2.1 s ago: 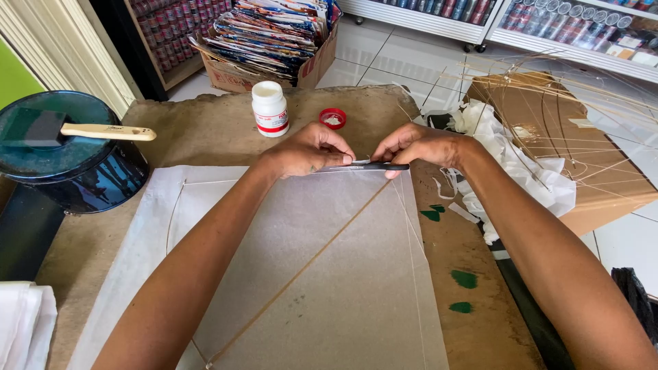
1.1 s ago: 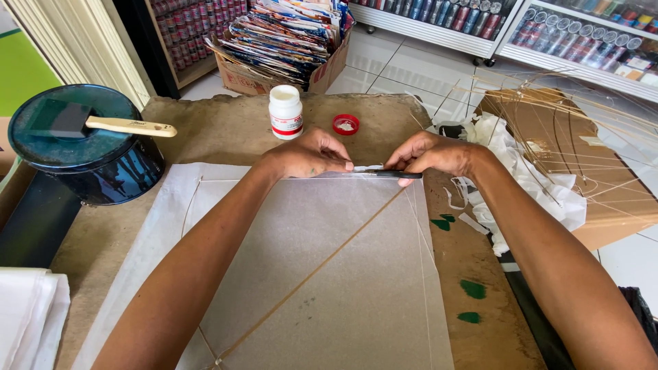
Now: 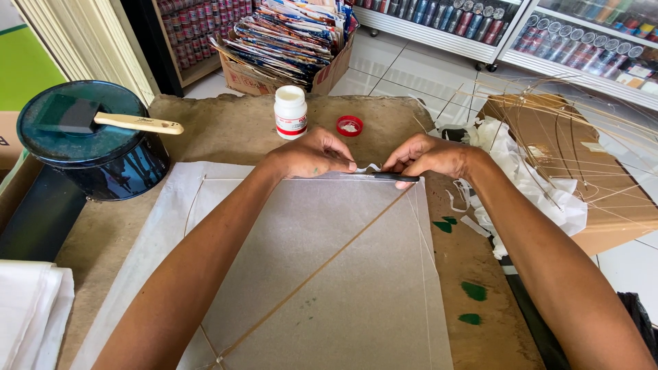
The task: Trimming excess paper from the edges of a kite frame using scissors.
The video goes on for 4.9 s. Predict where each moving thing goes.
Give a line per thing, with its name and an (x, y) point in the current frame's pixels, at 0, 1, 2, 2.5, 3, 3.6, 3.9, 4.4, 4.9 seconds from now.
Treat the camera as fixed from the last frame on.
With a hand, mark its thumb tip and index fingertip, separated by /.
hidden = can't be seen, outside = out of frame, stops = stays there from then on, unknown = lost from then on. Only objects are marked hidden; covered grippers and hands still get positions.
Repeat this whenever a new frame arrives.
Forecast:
black scissors: (387, 177) (383, 176) (383, 177) (377, 176) (375, 174) (369, 174) (366, 174) (361, 173) (357, 172)
thin white paper strip: (370, 166) (368, 165) (357, 167) (352, 168) (351, 167) (348, 168) (348, 167) (345, 166) (341, 162)
left hand: (354, 174)/(357, 168) (356, 175)/(357, 170) (327, 168)/(327, 167) stops
right hand: (398, 190)/(378, 175) (393, 188)/(374, 175) (394, 191)/(375, 177) (388, 190)/(367, 176) (387, 188)/(366, 174) (380, 187)/(359, 175) (377, 188)/(357, 174) (371, 188)/(351, 174) (367, 187)/(347, 173)

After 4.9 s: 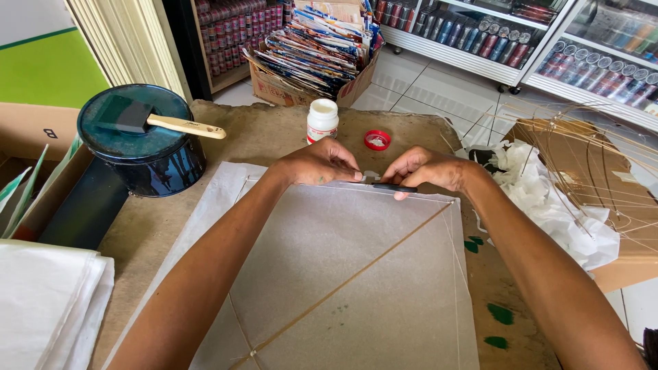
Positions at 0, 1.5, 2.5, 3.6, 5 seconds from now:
black scissors: (387, 186) (384, 186) (378, 187) (372, 185) (363, 185)
thin white paper strip: (371, 175) (362, 173) (354, 170) (352, 169) (346, 165)
left hand: (361, 182)/(362, 179) (332, 177)/(335, 173) (333, 177)/(335, 173) stops
right hand: (396, 201)/(376, 186) (395, 201)/(374, 186) (386, 203)/(367, 188) (379, 199)/(360, 186) (371, 198)/(353, 184)

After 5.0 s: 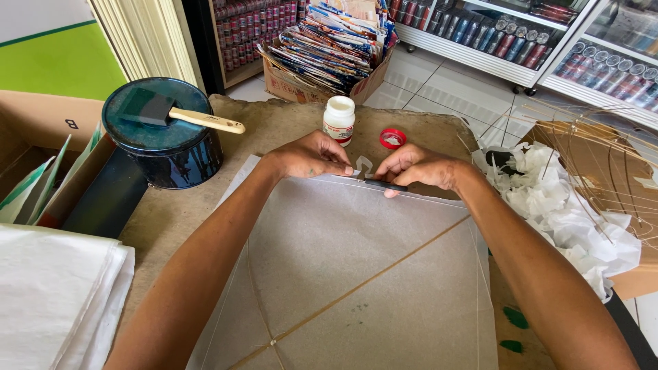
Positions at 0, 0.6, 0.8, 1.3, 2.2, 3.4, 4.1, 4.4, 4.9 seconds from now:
black scissors: (378, 184) (392, 187) (388, 187) (385, 187) (379, 186) (373, 186) (366, 186) stops
thin white paper strip: (362, 163) (363, 167) (358, 164) (360, 166) (349, 162) (345, 160) (341, 158) stops
left hand: (354, 175)/(353, 173) (327, 168)/(329, 167) (329, 170)/(330, 169) (327, 168)/(329, 168) (330, 169)/(330, 168) (326, 165)/(325, 163) (324, 168)/(326, 167) stops
right hand: (387, 197)/(369, 183) (401, 203)/(381, 187) (394, 202)/(376, 187) (392, 201)/(372, 187) (386, 202)/(367, 186) (380, 201)/(363, 186) (372, 200)/(355, 186) stops

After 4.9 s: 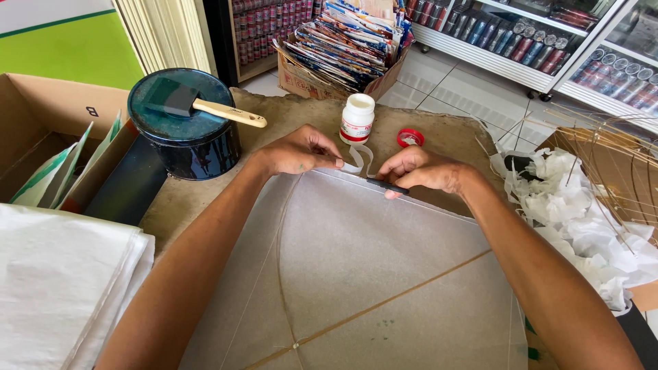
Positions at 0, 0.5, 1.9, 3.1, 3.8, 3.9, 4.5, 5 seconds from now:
black scissors: (380, 184) (395, 188) (388, 185) (381, 183) (377, 183) (377, 184) (375, 183) (373, 181)
white paper kite with bamboo frame: (356, 290) (362, 291) (371, 291) (363, 278) stops
left hand: (345, 167)/(346, 166) (335, 162)/(338, 159) (333, 161)/(338, 146) (332, 161)/(334, 148) (332, 161)/(333, 147) (332, 161)/(333, 147) (332, 160)/(333, 145) (326, 157)/(330, 141)
right hand: (386, 199)/(370, 184) (402, 204)/(385, 188) (395, 202)/(380, 186) (388, 200)/(374, 184) (382, 198)/(368, 183) stops

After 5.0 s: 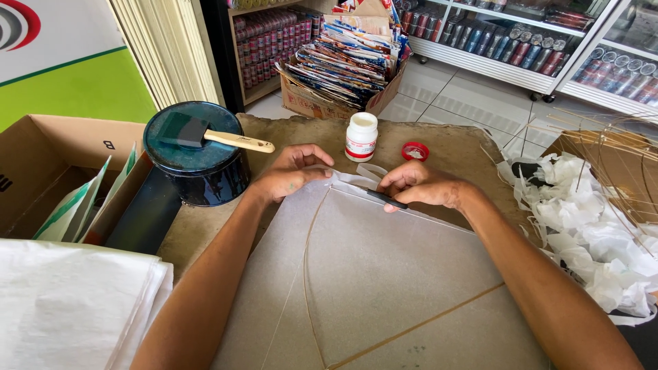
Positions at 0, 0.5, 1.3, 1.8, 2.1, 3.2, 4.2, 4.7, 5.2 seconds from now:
black scissors: (379, 196) (378, 197) (372, 196) (374, 196) (370, 194) (365, 193) (361, 193) (358, 191) (355, 191)
thin white paper strip: (367, 175) (366, 174) (364, 173) (365, 173) (364, 173) (359, 175) (351, 175) (345, 175) (342, 174)
left hand: (333, 176)/(336, 159) (332, 176)/(334, 161) (333, 175)/(334, 162) (326, 171)/(330, 156) (326, 172)/(331, 158) (325, 171)/(327, 159) (319, 167)/(322, 155) stops
right hand: (385, 211)/(371, 197) (384, 212)/(371, 197) (378, 209)/(367, 196) (381, 210)/(369, 196) (377, 208)/(364, 194) (372, 208)/(360, 194) (368, 208)/(357, 193) (362, 205)/(352, 192) (359, 204)/(349, 191)

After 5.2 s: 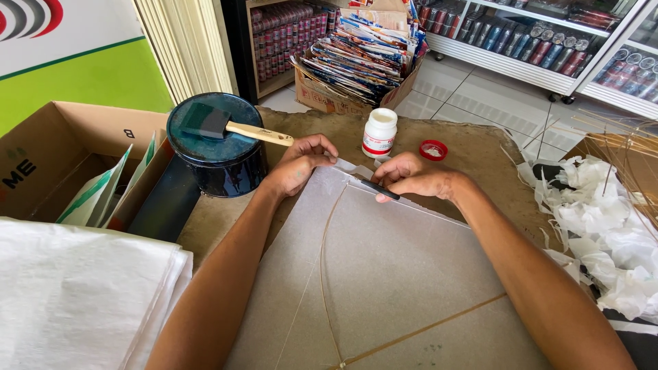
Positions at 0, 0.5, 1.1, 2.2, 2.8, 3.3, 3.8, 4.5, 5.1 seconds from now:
black scissors: (373, 187) (372, 188) (367, 186) (359, 185) (358, 185) (354, 184) (353, 183) (351, 182) (362, 184)
thin white paper strip: (360, 170) (358, 170) (355, 168) (351, 167) (352, 167) (350, 166) (347, 167) (343, 166) (346, 158)
right hand: (377, 200)/(366, 187) (377, 200)/(366, 187) (371, 199)/(361, 186) (363, 198)/(353, 184) (361, 199)/(351, 183) (358, 197)/(348, 182) (356, 198)/(347, 182) (353, 195)/(345, 182) (367, 199)/(356, 182)

